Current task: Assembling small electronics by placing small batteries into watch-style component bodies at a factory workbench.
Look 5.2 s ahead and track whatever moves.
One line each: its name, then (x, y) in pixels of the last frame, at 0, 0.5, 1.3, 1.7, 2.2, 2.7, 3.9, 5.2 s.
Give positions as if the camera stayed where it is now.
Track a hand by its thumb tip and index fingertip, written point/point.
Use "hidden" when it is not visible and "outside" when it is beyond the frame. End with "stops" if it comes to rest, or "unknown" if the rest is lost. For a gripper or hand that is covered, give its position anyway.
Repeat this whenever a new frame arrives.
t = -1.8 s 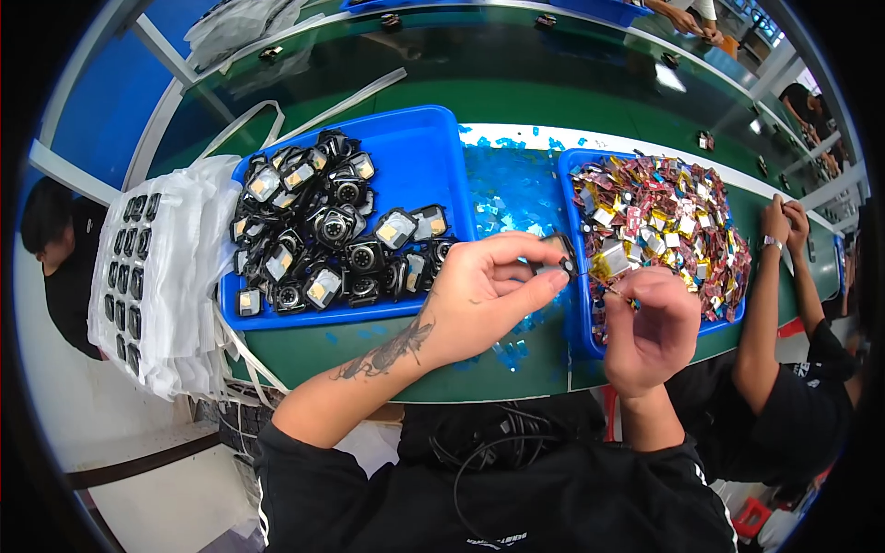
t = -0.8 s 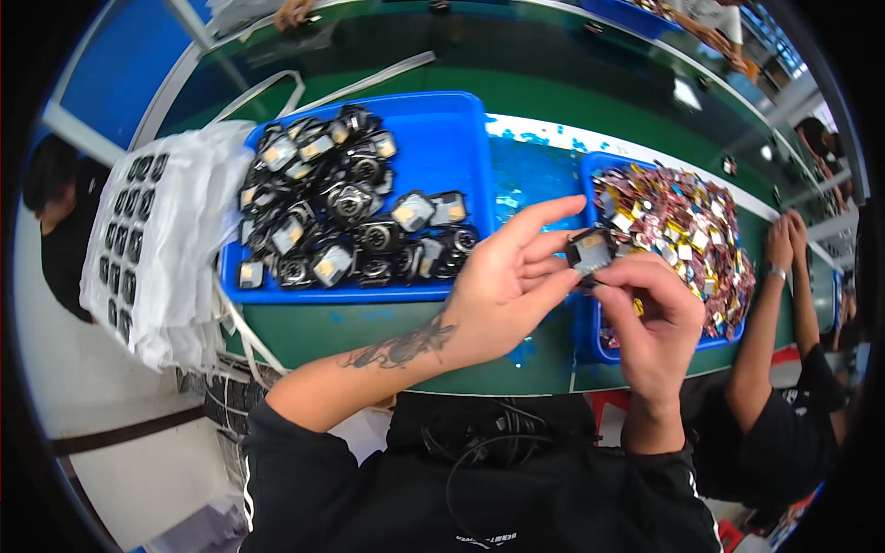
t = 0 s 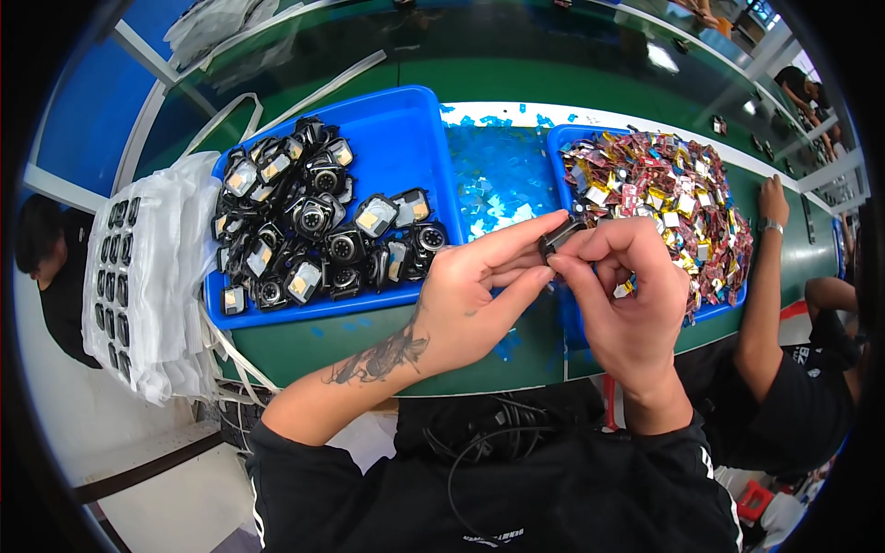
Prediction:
black watch body: (561, 236) (586, 267) (573, 251) (572, 259) (582, 259) (531, 242) (523, 233) (519, 79)
red circuit board with battery: (618, 285) (632, 287) (573, 296) (572, 294) (578, 296) (522, 285) (528, 244) (506, 73)
left hand: (541, 279)/(551, 217) (544, 290)/(575, 232) (548, 284)/(565, 234) (545, 274)/(565, 236) (549, 272)/(569, 234) (520, 223)/(533, 214) (540, 255)/(531, 214) (397, 206)/(379, 191)
right hand: (564, 257)/(586, 253) (580, 270)/(624, 252) (573, 276)/(579, 264) (580, 265)/(598, 252) (562, 264)/(590, 220) (568, 306)/(551, 277) (557, 249)/(585, 219) (519, 79)/(526, 73)

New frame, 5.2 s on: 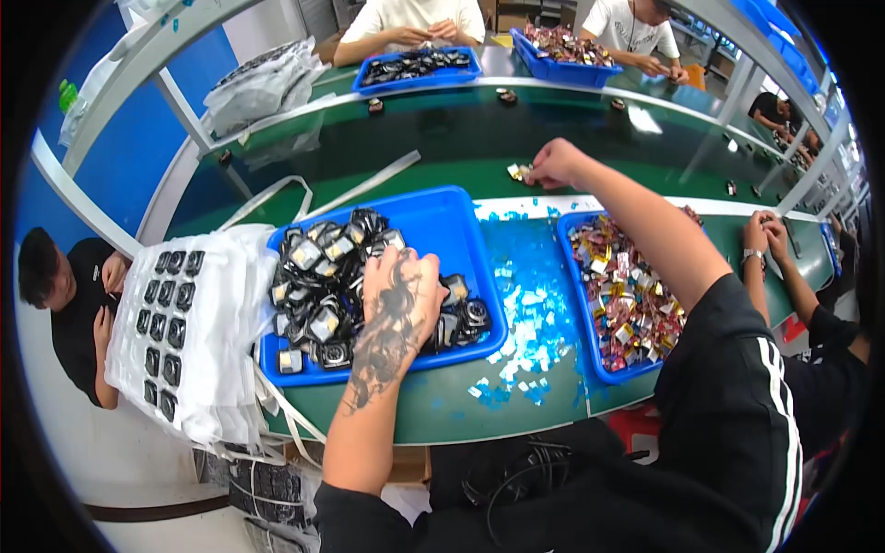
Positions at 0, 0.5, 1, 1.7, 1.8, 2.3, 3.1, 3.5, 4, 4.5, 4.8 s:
black watch body: (531, 177) (565, 171) stops
red circuit board with battery: (521, 173) (562, 166) stops
black watch body: hidden (464, 250) (482, 263) (502, 259) (504, 259) (497, 259) (527, 273) (538, 281) (527, 274) (525, 273) (511, 268)
red circuit board with battery: hidden hidden hidden (666, 230) (663, 231) (657, 283) (622, 319) (565, 332) (569, 317) (573, 317) (558, 311)
left hand: (440, 284)/(426, 272) (474, 240)/(474, 234) (484, 249)/(484, 242) (527, 296)/(531, 279) (528, 297)/(532, 279) (519, 290)/(525, 276) (552, 327)/(561, 292) (568, 332)/(563, 312) (558, 326)/(551, 315) (555, 325)/(553, 309) (546, 305)/(541, 299)
right hand: (526, 173)/(531, 166) (571, 168)/(572, 165) (610, 228)/(618, 221) (670, 223)/(661, 215) (673, 218)/(663, 212) (670, 290)/(666, 272) (633, 311)/(628, 299) (579, 309)/(568, 288) (572, 297)/(572, 293) (563, 287)/(565, 294) (564, 296)/(555, 277)

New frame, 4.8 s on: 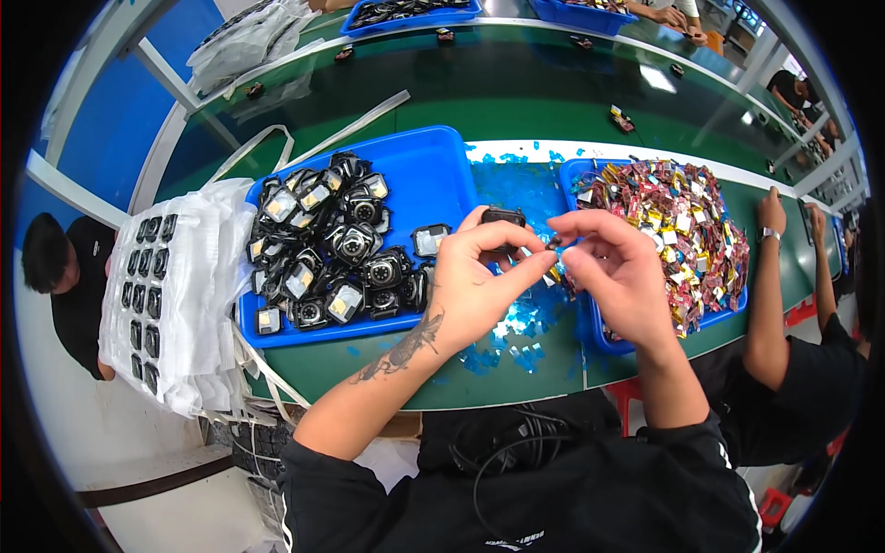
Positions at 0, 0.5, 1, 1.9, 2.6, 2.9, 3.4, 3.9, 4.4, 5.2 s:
black watch body: (503, 218) (525, 223) (533, 230) (562, 225) (592, 244) (568, 224) (568, 237) (567, 241) (566, 228) (538, 194)
red circuit board with battery: (559, 271) (545, 261) (548, 258) (566, 270) (585, 285) (579, 268) (579, 277) (577, 280) (577, 248) (544, 192)
left hand: (545, 263)/(539, 255) (525, 237)/(524, 212) (519, 247)/(518, 232) (551, 264)/(555, 221) (553, 277)/(562, 233) (540, 247)/(539, 207) (541, 270)/(581, 249) (549, 282)/(559, 257) (554, 273)/(563, 234) (509, 234)/(509, 198)
right hand: (566, 254)/(556, 230) (563, 254)/(555, 240) (555, 251)/(550, 235) (568, 255)/(573, 246) (572, 261)/(613, 259) (591, 256)/(606, 218) (586, 274)/(588, 262) (585, 274)/(588, 267) (574, 266)/(593, 234) (566, 197)/(559, 144)

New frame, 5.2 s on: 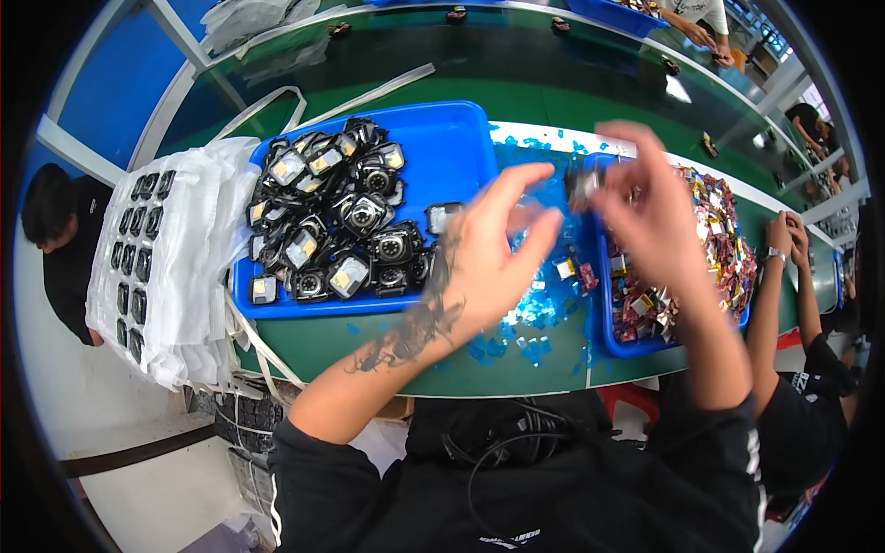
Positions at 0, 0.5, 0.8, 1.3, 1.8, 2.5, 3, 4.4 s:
black watch body: (586, 185) (625, 104) stops
red circuit board with battery: (589, 184) (621, 99) stops
black watch body: (444, 218) (464, 202) (477, 191) (529, 196) (556, 222) (553, 215) (558, 233) (520, 252)
red circuit board with battery: (578, 274) (578, 274) (581, 274) (585, 292) (597, 287) (615, 284) (614, 293) (609, 262)
left hand: (538, 222)/(542, 185) (467, 217)/(455, 192) (478, 196)/(465, 183) (530, 188)/(530, 159) (585, 283)/(580, 261) (586, 272)/(592, 252) (582, 278)/(584, 258) (576, 254)/(575, 244)
right hand: (599, 193)/(600, 139) (613, 104)/(618, 85) (573, 260)/(583, 247) (591, 296)/(590, 269) (593, 261)/(588, 251) (597, 256)/(589, 251) (606, 257)/(600, 262) (596, 240)/(596, 226)

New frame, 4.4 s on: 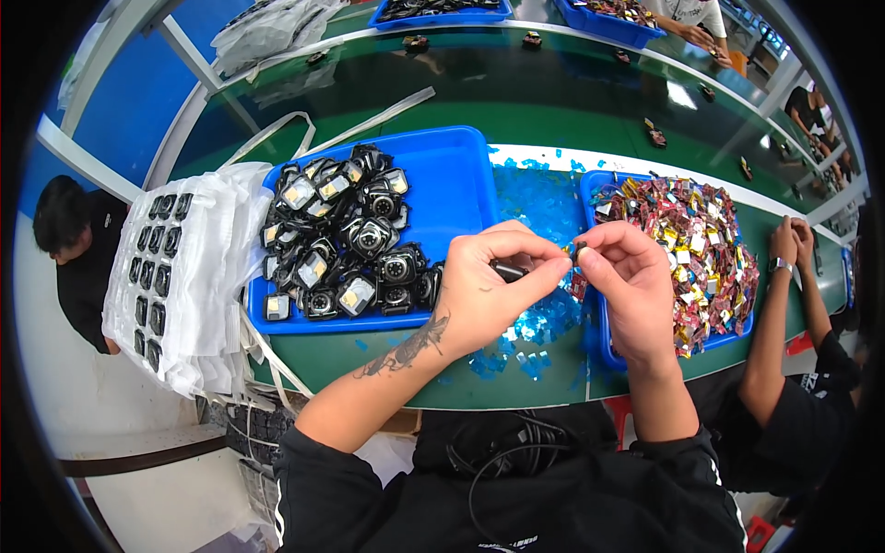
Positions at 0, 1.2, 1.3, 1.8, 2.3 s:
black watch body: (509, 271) (561, 256) (561, 252) (578, 249) (579, 255)
red circuit board with battery: (574, 278) (576, 305) (573, 297) (579, 305) (576, 291)
left hand: (561, 270)/(560, 261) (556, 256)/(572, 240) (558, 263)/(562, 229) (558, 279)/(567, 234) (558, 285)/(572, 241)
right hand: (581, 256)/(580, 243) (579, 269)/(576, 261) (579, 266)/(579, 256) (583, 275)/(590, 267) (586, 276)/(588, 268)

